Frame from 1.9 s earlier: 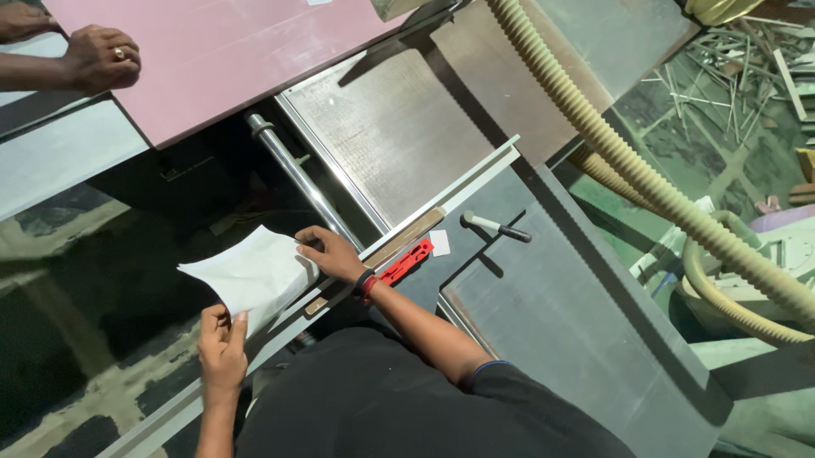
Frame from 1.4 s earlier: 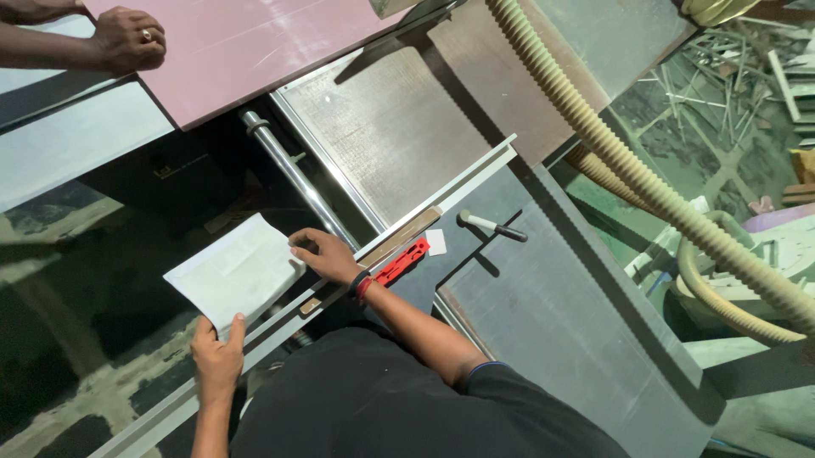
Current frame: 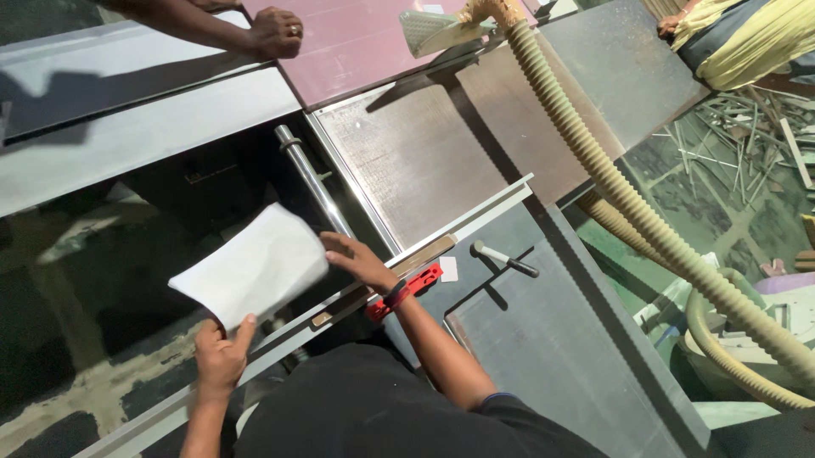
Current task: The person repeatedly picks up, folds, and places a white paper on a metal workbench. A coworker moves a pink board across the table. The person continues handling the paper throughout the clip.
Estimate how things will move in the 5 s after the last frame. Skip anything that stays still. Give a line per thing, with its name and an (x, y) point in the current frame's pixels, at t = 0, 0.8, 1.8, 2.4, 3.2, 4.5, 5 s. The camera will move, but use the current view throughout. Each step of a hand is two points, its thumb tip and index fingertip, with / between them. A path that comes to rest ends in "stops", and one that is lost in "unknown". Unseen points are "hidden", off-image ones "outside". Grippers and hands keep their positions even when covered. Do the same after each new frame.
white paper sheet: (252, 267) (434, 153) (432, 146) (407, 170) (310, 222) (264, 275) (256, 276)
left hand: (250, 319)/(243, 320) (267, 305)/(247, 292) (262, 303)/(250, 300) (260, 303)/(249, 300) (254, 305)/(251, 309) (246, 308)/(212, 304) (239, 307)/(211, 305)
right hand: (327, 256)/(323, 236) (483, 175)/(486, 164) (484, 169)/(487, 159) (456, 191)/(459, 180) (368, 234)/(358, 218) (311, 263)/(314, 258) (302, 265)/(309, 259)

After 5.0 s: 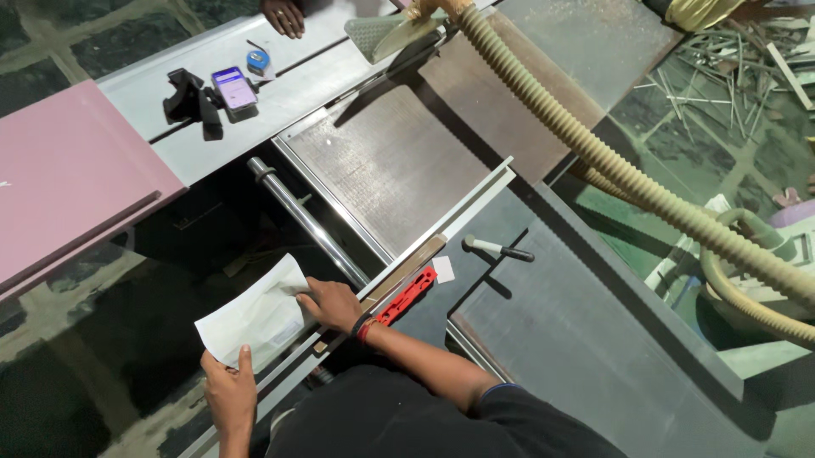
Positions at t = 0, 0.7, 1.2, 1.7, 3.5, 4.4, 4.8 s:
white paper sheet: (256, 316) (256, 317) (257, 322) (255, 322) (261, 346) (257, 354) (262, 343)
left hand: (245, 349)/(218, 352) (244, 350)/(218, 354) (245, 354)/(219, 354) (243, 355)/(217, 356) (239, 360)/(227, 348) (254, 355)/(245, 349) (267, 359)/(262, 359)
right hand: (298, 297)/(305, 289) (298, 298)/(305, 290) (299, 302)/(304, 294) (297, 302)/(305, 296) outside (295, 334)/(297, 330) (249, 317)/(240, 308)

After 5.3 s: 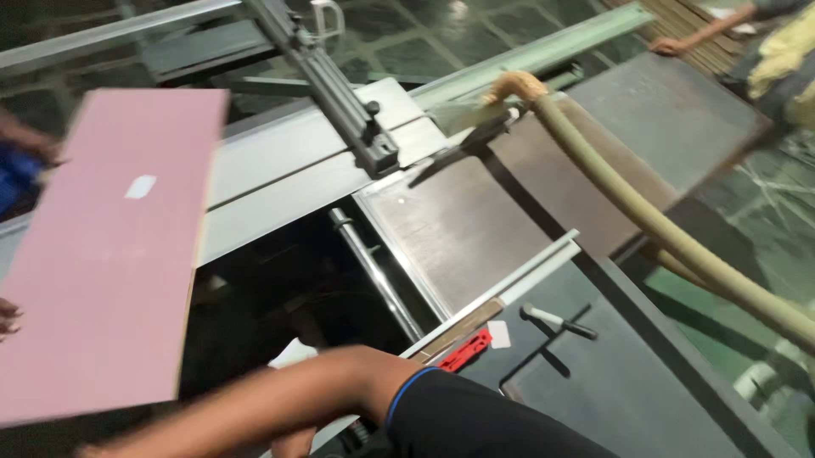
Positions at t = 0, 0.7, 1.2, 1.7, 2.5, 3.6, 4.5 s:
white paper sheet: (293, 355) (313, 361) (318, 365) (309, 368) (305, 375) (298, 372) (293, 375)
left hand: (322, 368)/(316, 358) (319, 382)/(313, 374) (317, 385)/(311, 385) (318, 386)/(315, 388) (310, 394)/(305, 397) (304, 391)/(298, 394) (302, 390)/(297, 391)
right hand: (210, 401)/(206, 388) (349, 354)/(353, 354) (344, 361)/(349, 360) (345, 362)/(349, 361) (335, 368)/(342, 368) stops

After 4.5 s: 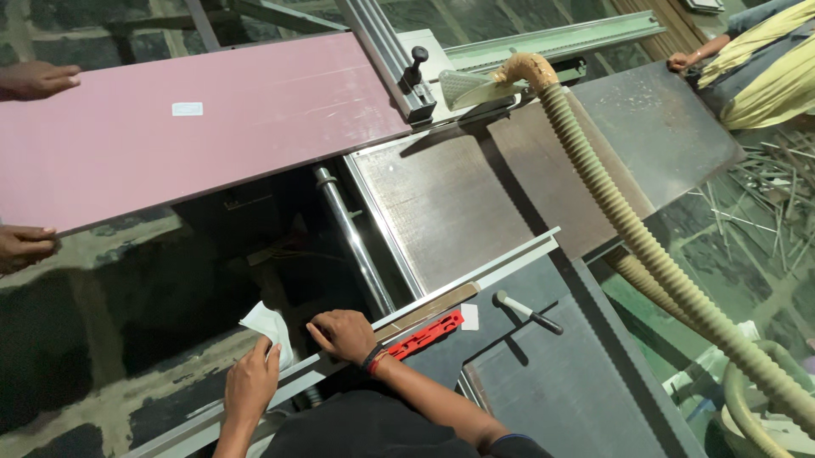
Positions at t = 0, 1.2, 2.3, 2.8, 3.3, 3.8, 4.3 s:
white paper sheet: (267, 329) (273, 325) (4, 334) (281, 316) (300, 289) (313, 289) (312, 286)
smartphone with lit screen: hidden hidden hidden hidden outside outside (25, 146)
left hand: (276, 346)/(269, 346) (278, 344)/(274, 343) outside (252, 330)/(248, 332) (50, 268)/(46, 275) outside (70, 165)/(66, 184)
right hand: (308, 328)/(317, 328) (311, 325)/(319, 324) (316, 315)/(316, 305) (323, 300)/(317, 289) (329, 294)/(332, 293) (340, 297)/(344, 294) (342, 294)/(345, 286)

